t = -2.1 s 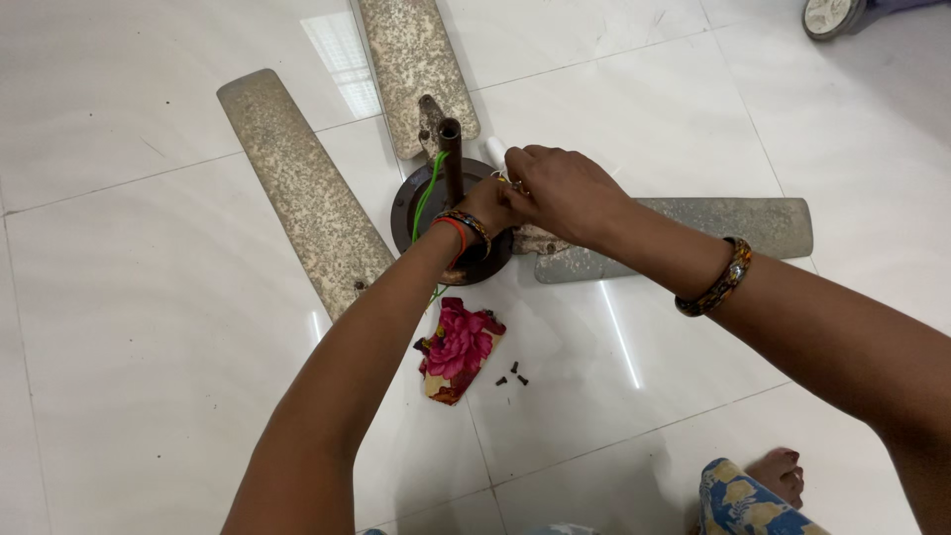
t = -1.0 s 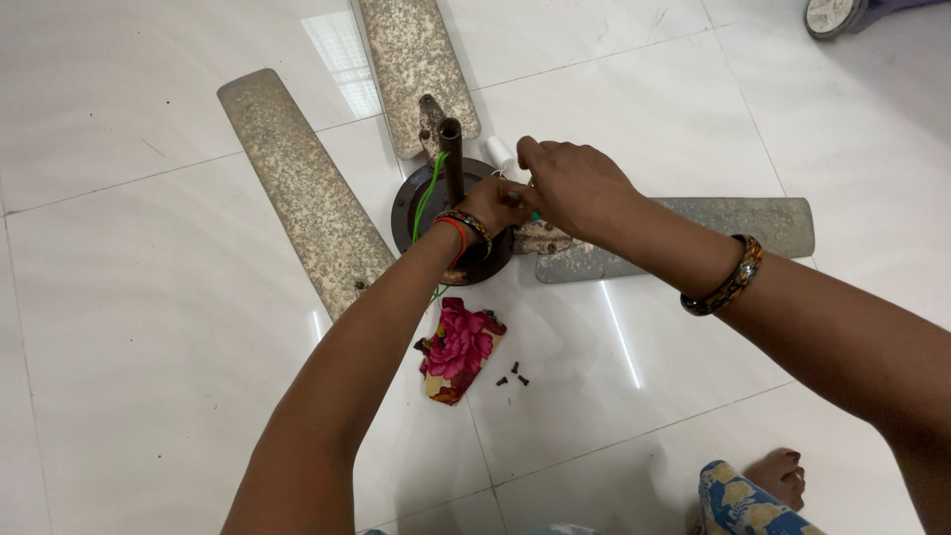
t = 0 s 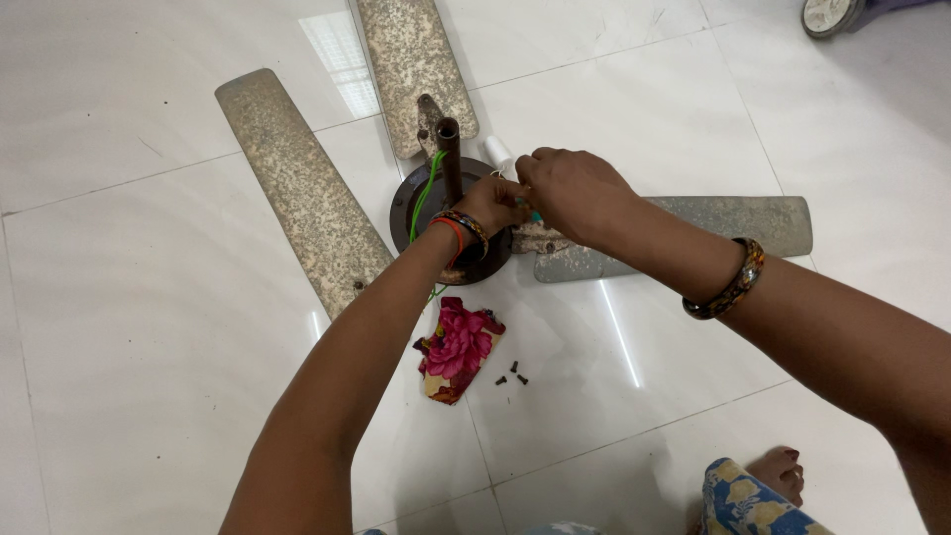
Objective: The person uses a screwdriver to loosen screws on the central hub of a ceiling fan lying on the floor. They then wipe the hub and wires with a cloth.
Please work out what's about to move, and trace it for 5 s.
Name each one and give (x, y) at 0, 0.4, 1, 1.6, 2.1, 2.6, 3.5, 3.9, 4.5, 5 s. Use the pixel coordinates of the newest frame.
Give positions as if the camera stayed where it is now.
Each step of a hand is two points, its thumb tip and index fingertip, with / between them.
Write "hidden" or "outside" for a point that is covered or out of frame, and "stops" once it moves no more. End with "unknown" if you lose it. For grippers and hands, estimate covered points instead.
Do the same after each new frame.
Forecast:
yellow-handled screwdriver: (525, 193) (510, 167) (518, 171) (519, 169) (514, 164) (540, 202) (576, 258) (572, 240) (562, 228) hidden
dark gray speckled fan blade: (692, 226) (692, 226) (692, 226) (692, 226) (692, 226) (676, 229) (655, 145) (696, 144) stops
left hand: (530, 217)/(535, 211) (518, 172)/(526, 154) (527, 177)/(530, 156) (528, 176)/(519, 150) (525, 174)/(523, 173) (528, 215)/(524, 215) (566, 271)/(560, 271) (570, 251)/(563, 254) (479, 211)/(457, 193) (484, 208)/(468, 196)
right hand: (534, 205)/(533, 181) (550, 178)/(555, 173) (522, 243)/(538, 228) (525, 242)/(533, 215) (532, 331)/(533, 308) (555, 287)/(579, 312) (635, 254)/(662, 245) (589, 232)/(593, 205) (564, 186)/(544, 174) (531, 228)/(513, 180)

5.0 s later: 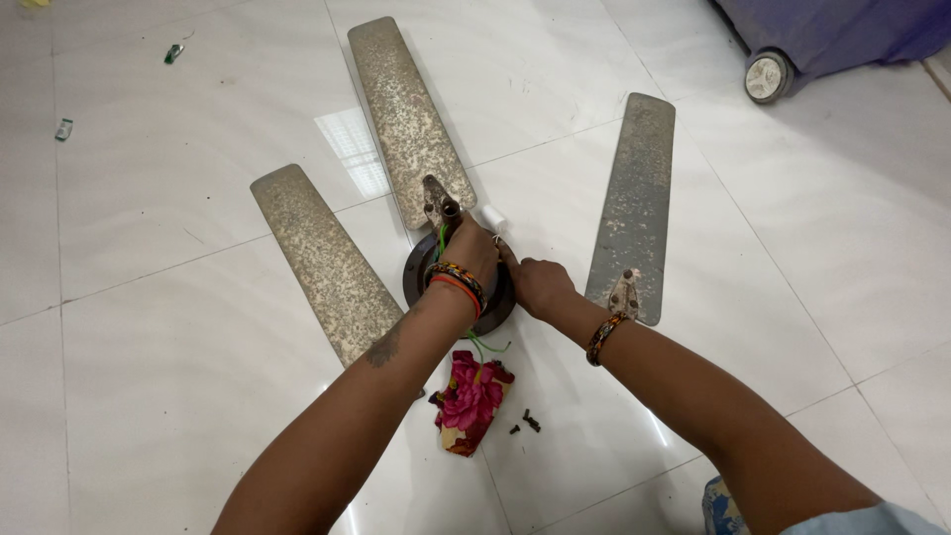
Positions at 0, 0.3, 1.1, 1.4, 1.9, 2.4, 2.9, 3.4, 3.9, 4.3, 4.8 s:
yellow-handled screwdriver: hidden hidden hidden hidden hidden hidden (530, 381) (511, 263) stops
left hand: (477, 270)/(461, 260) (467, 262)/(447, 260) (467, 266)/(447, 268) (466, 266)/(448, 269) (464, 272)/(443, 277) (458, 269)/(440, 278) (448, 269)/(434, 262) (458, 276)/(441, 274) (490, 334)/(482, 263) (453, 297)/(478, 256) (448, 305)/(485, 274)
right hand: (524, 283)/(503, 241) (533, 299)/(512, 255) (541, 273)/(520, 248) (527, 265)/(505, 240) (536, 298)/(524, 267) (520, 346)/(519, 334) (462, 353)/(477, 345) (496, 266)/(510, 276) (499, 251)/(520, 255) (520, 266)/(516, 260) (523, 270)/(514, 264)

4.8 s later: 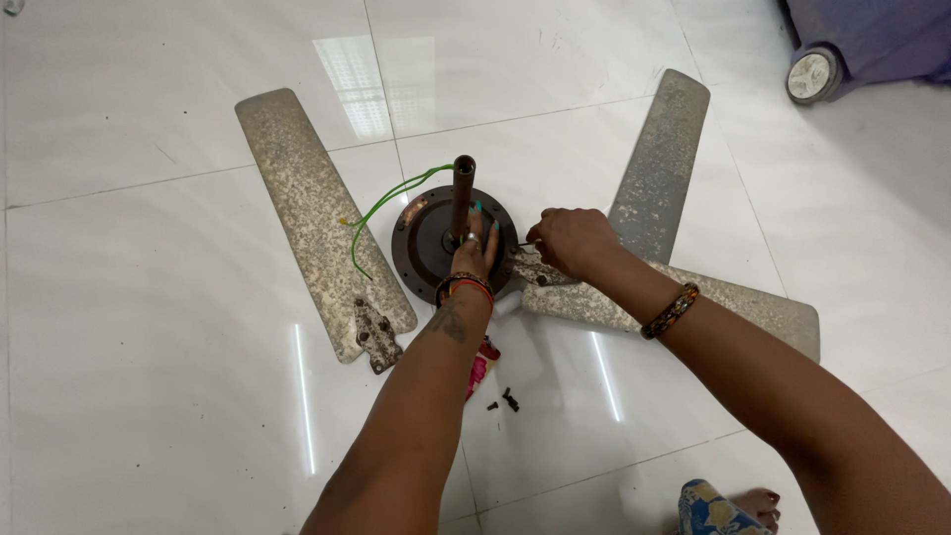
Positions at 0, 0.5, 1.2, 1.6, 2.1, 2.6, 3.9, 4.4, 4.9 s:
yellow-handled screwdriver: (533, 244) (530, 242) hidden hidden hidden (543, 226) (532, 232) stops
dark fan hub with downrod and attached blade: (455, 247) (462, 244) (470, 245) (469, 243) (468, 241) (472, 237) (469, 234) stops
left hand: (452, 271)/(493, 246) (467, 261)/(506, 234) (477, 265)/(516, 238) (465, 264)/(514, 238) (465, 257)/(510, 240) (470, 248)/(514, 238) (483, 247)/(503, 243) (472, 251)/(493, 247) (469, 244)/(500, 245)
right hand: (543, 250)/(533, 241) (547, 244)/(535, 247) (531, 245)/(540, 242) (543, 250)/(550, 251) (530, 246)/(547, 238) (539, 206)/(551, 204) (544, 215)/(561, 219) (546, 226)/(548, 213) (551, 230)/(553, 215)

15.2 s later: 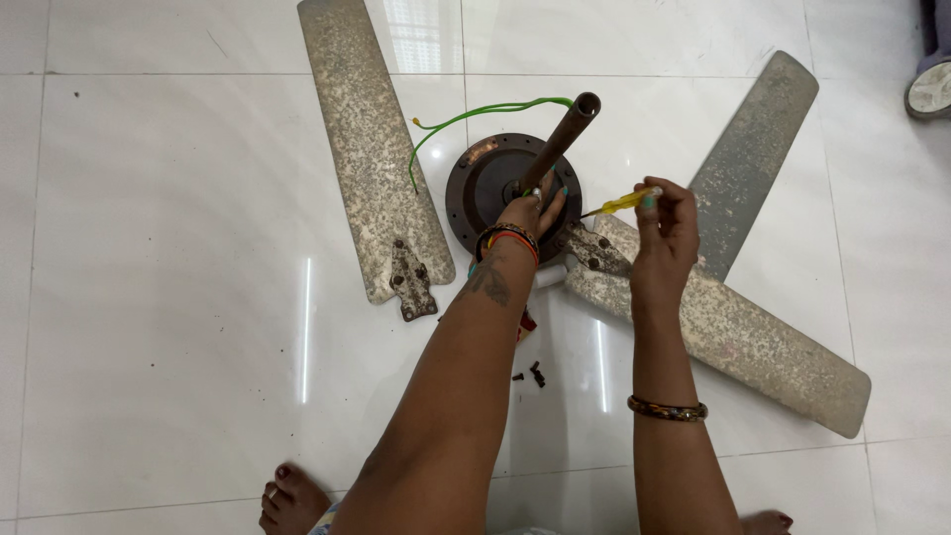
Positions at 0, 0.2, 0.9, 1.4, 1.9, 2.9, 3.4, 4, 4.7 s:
yellow-handled screwdriver: (620, 204) (650, 223) (583, 219) (594, 226) (598, 215) (604, 257) (600, 239) (594, 230) (595, 222)
left hand: (507, 214)/(559, 215) (509, 215)/(554, 214) (513, 215)/(555, 213) (520, 208)/(557, 210) (512, 214)/(548, 217) (510, 195)/(555, 205) (513, 206)/(554, 208) stops
right hand: (650, 197)/(648, 185) (653, 197)/(655, 186) (574, 225)/(591, 230) (577, 228)/(600, 228) (588, 219)/(589, 204) (607, 256)/(610, 250) (592, 233)/(601, 232) (574, 223)/(596, 228) (591, 223)/(624, 192)

